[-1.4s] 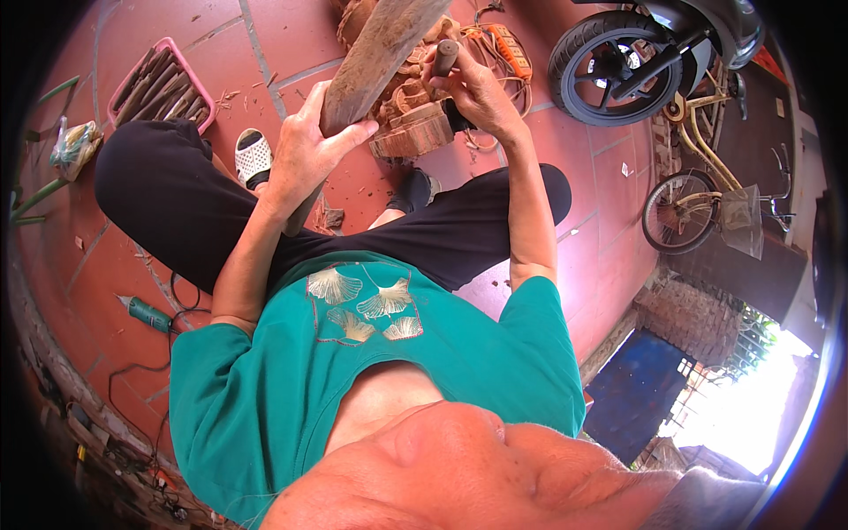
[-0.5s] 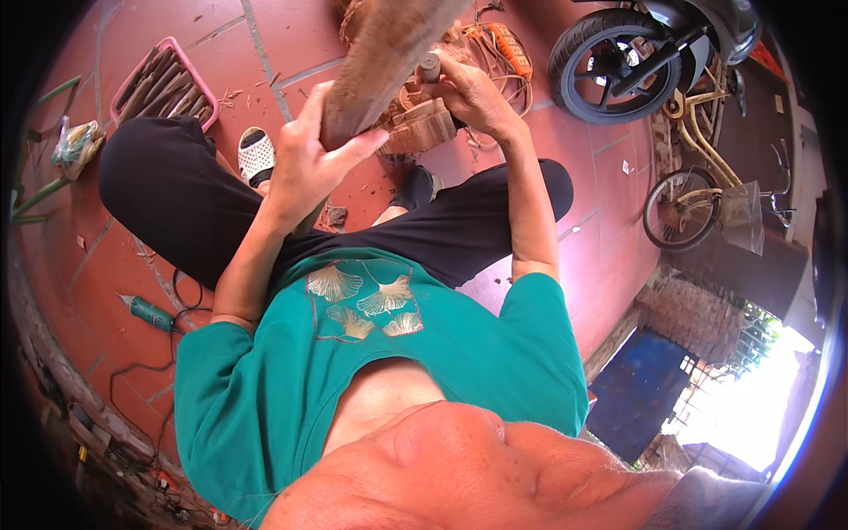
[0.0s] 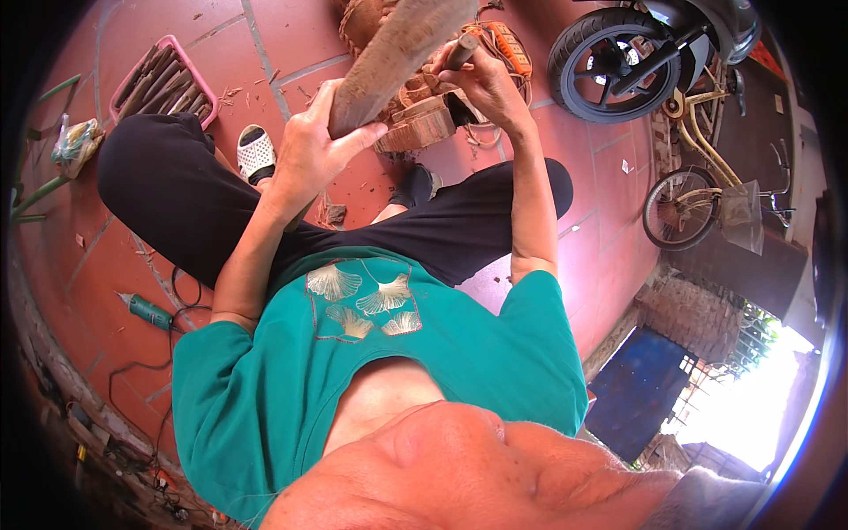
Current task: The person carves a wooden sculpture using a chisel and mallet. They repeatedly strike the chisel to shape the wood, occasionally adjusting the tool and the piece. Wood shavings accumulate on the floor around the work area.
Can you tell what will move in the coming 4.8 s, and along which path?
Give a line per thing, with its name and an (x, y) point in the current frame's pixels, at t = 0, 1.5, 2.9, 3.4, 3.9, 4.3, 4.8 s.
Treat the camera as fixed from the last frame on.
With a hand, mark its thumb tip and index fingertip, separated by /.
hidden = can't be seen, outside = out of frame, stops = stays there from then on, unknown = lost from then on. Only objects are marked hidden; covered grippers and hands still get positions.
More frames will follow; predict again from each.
long wooden mallet: (374, 79) (359, 68) (373, 80) (368, 74) stops
wood-handled chisel: (454, 61) (451, 58) hidden (426, 65) (439, 70) (436, 79) (493, 45)
right hand: (440, 74)/(438, 59) (439, 67)/(437, 53) (416, 87)/(402, 67) (418, 78)/(419, 61) (429, 80)/(429, 66) (437, 80)/(424, 67) (480, 39)/(500, 29)

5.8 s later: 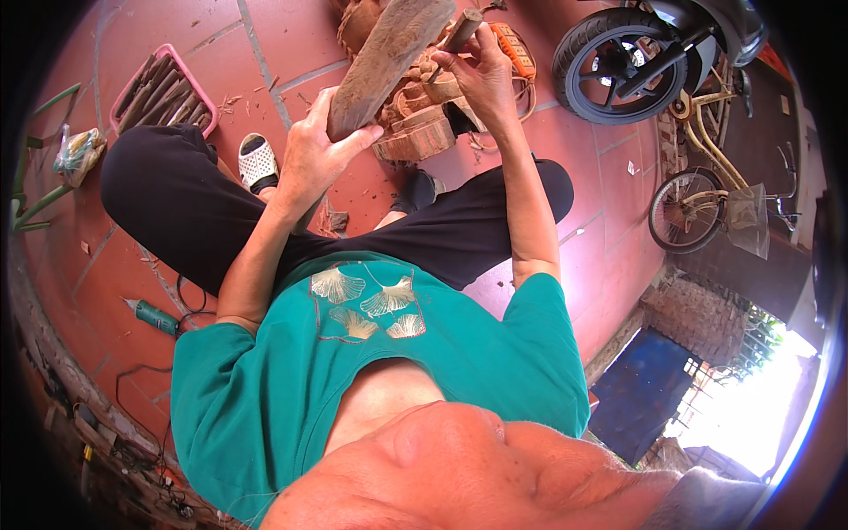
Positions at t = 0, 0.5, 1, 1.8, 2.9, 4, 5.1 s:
long wooden mallet: (368, 83) (346, 78) (304, 73) (345, 73) (300, 71) (334, 71) (369, 69)
wood-handled chisel: (450, 46) (419, 50) (405, 54) (425, 41) (391, 53) (426, 44) (473, 33)
left hand: (378, 129)/(353, 94) (371, 126)/(341, 87) (347, 112)/(317, 90) (365, 118)/(345, 94) (340, 107)/(317, 94) (363, 115)/(340, 89) (379, 122)/(357, 90)
right hand: (431, 54)/(451, 33) (405, 65)/(413, 34) (396, 71)/(402, 43) (408, 57)/(419, 38) (385, 70)/(388, 43) (427, 58)/(419, 34) (461, 42)/(467, 24)

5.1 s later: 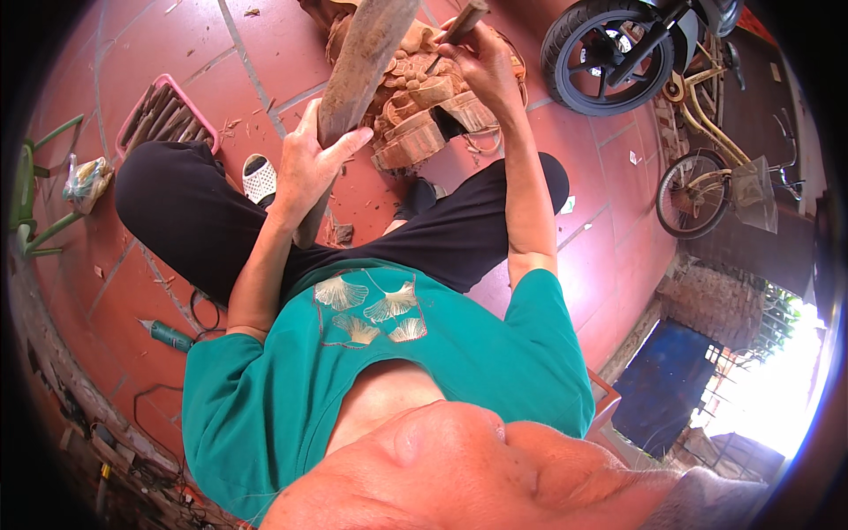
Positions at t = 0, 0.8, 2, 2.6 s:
long wooden mallet: (352, 82) (350, 51) (371, 29) (375, 32)
wood-handled chisel: (450, 37) (430, 46) (454, 38) (453, 36)
left hand: (367, 130)/(345, 103) (380, 88)/(355, 61) (396, 61)/(366, 32) (398, 64)/(370, 30)
right hand: (440, 47)/(443, 29) (419, 58)/(423, 42) (450, 38)/(449, 32) (446, 38)/(450, 28)

